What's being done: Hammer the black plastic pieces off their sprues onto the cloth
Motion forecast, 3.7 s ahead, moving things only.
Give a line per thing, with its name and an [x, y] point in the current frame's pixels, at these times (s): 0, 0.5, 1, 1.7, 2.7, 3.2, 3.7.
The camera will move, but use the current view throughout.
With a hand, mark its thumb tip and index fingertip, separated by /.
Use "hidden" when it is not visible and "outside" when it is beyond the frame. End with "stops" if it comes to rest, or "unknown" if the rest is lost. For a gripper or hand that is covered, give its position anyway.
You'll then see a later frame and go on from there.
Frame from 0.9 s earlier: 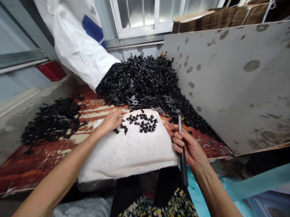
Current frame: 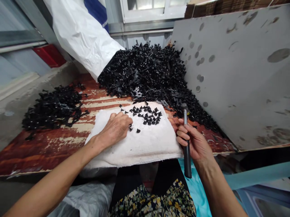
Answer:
left hand: [127, 124]/[129, 129] [124, 132]/[133, 132] [121, 113]/[123, 113] [130, 115]/[130, 117] [121, 124]/[122, 126] [118, 119]/[120, 122] [125, 113]/[129, 116]

